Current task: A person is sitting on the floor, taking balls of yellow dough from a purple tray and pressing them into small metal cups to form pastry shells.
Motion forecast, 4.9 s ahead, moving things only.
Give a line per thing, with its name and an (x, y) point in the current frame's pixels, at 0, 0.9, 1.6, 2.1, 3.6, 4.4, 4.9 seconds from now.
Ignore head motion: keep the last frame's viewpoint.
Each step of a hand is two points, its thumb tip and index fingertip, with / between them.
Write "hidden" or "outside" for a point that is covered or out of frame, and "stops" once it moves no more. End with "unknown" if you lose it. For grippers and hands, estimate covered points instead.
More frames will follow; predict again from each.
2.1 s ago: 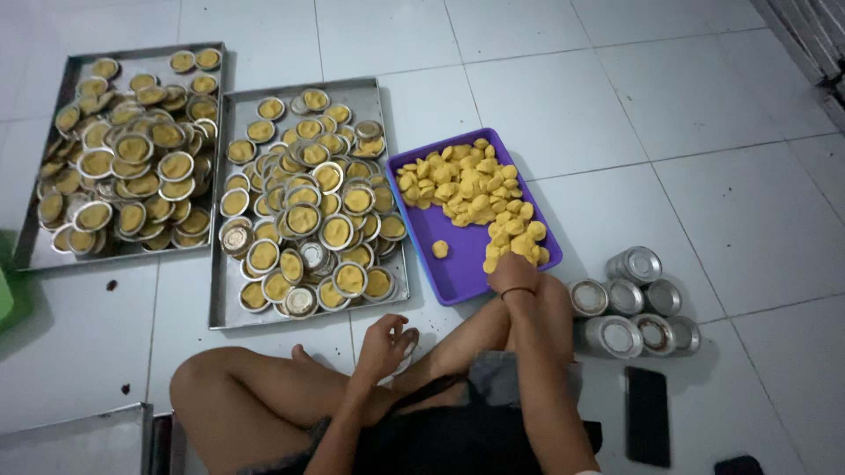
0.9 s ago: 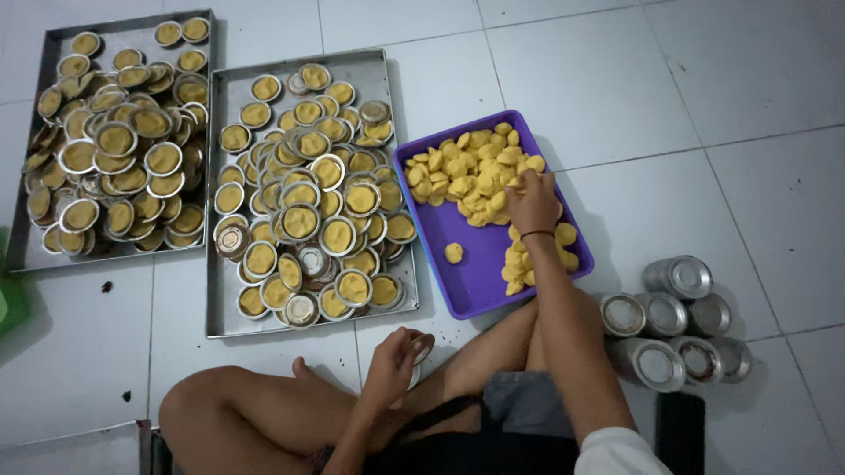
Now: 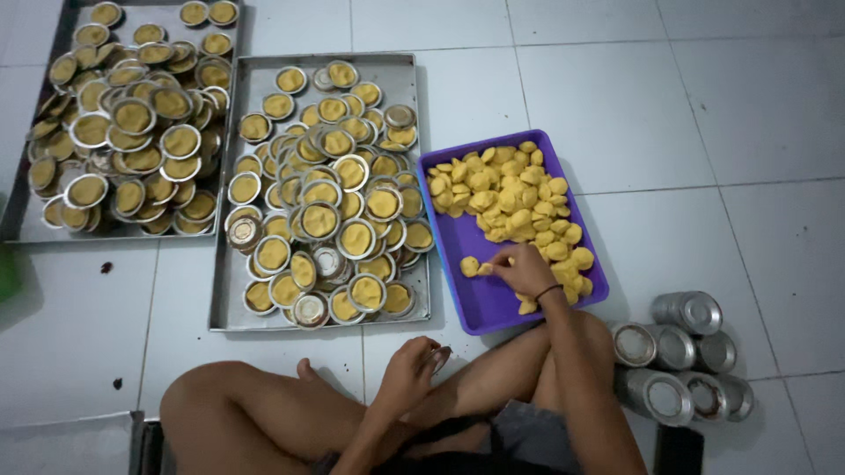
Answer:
small metal cup: (436, 358) (433, 361) (431, 344) (412, 332) hidden hidden hidden
yellow dough ball: (486, 269) (481, 317) (456, 296) (412, 327) hidden hidden hidden
yellow dough ball: (469, 267) (469, 267) (469, 267) (469, 267) (468, 273) (472, 293) (476, 308)
left hand: (437, 357)/(434, 359) (434, 353)/(427, 362) (420, 334)/(425, 337) (407, 326)/(410, 314) (420, 387)/(415, 350) (414, 367)/(415, 360) (416, 369)/(415, 359)
right hand: (487, 268)/(489, 267) (492, 329)/(472, 296) (456, 300)/(470, 281) (410, 330)/(420, 313) (467, 274)/(463, 259) (479, 306)/(476, 301) (479, 310)/(478, 300)

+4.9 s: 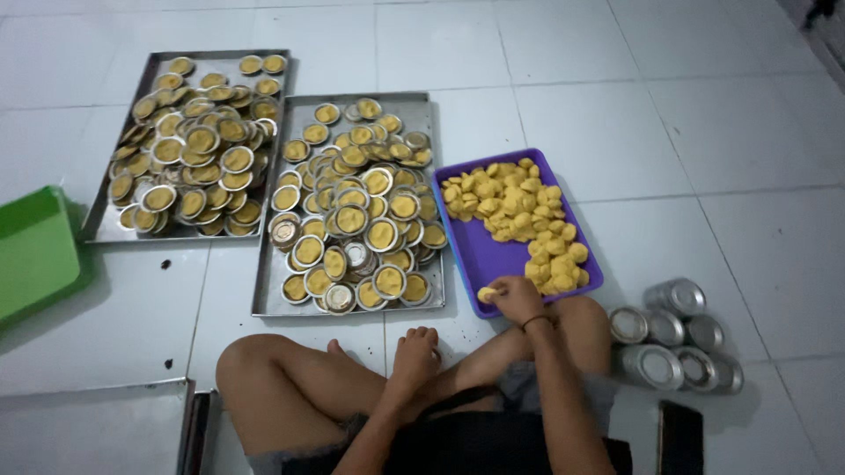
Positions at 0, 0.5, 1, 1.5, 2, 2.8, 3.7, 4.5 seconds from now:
small metal cup: hidden hidden hidden (440, 353) (439, 325) (439, 318) hidden hidden
yellow dough ball: (487, 294) (488, 305) (483, 304) (490, 305) (469, 307) (440, 318) hidden hidden
left hand: (433, 357)/(433, 348) (433, 360)/(432, 345) (431, 355)/(432, 342) (443, 347)/(435, 341) (432, 316)/(429, 319) (440, 316)/(441, 303) (433, 374)/(429, 344) (425, 361)/(427, 336)
right hand: (490, 298)/(489, 291) (490, 304)/(488, 303) (492, 309)/(489, 310) (485, 303)/(480, 292) (464, 293)/(474, 294) (439, 307)/(440, 317) (540, 271)/(549, 269) (563, 264)/(570, 286)

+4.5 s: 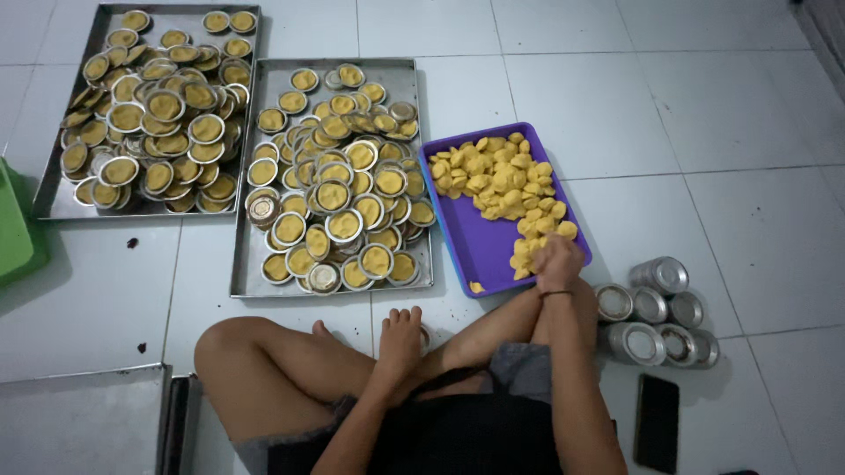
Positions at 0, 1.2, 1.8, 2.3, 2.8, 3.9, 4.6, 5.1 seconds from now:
small metal cup: (420, 339) (429, 333) (429, 308) (427, 297) (433, 302) (420, 301) (430, 316) hidden
yellow dough ball: hidden hidden (445, 288) (427, 294) (433, 299) hidden (430, 316) hidden
left hand: (414, 340)/(416, 316) (435, 327)/(423, 330) (419, 294)/(424, 296) (423, 291)/(423, 277) (441, 301)/(441, 283) (419, 288)/(423, 290) (387, 277)/(396, 286) (409, 285)/(408, 286)
right hand: (555, 243)/(562, 265) (478, 286)/(485, 276) (440, 295)/(445, 277) (429, 293)/(427, 297) (435, 287)/(437, 303) (426, 301)/(427, 291) (432, 309)/(442, 306) (513, 250)/(514, 240)

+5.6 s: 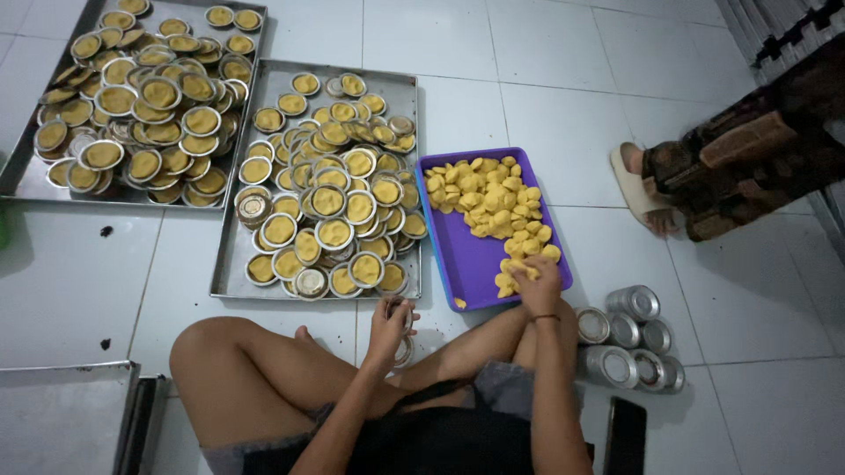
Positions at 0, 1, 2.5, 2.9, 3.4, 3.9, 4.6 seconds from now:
yellow dough ball: (529, 272) (405, 309) hidden hidden hidden hidden hidden
left hand: (406, 302)/(403, 300) (397, 298)/(396, 292) (406, 349)/(410, 330) (411, 354)/(414, 334) stops
right hand: (514, 270)/(522, 261) (412, 305)/(408, 282) (504, 311)/(504, 296) outside outside outside outside

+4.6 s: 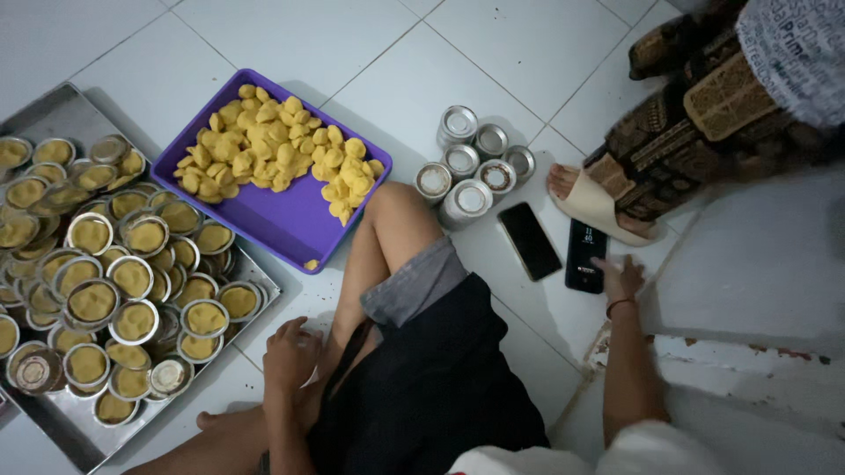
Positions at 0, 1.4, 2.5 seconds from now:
dark smartphone with clock display: (586, 255) (489, 186) (378, 248)
right hand: (589, 265)/(632, 256) (502, 229)/(505, 168) (439, 276)/(438, 205)

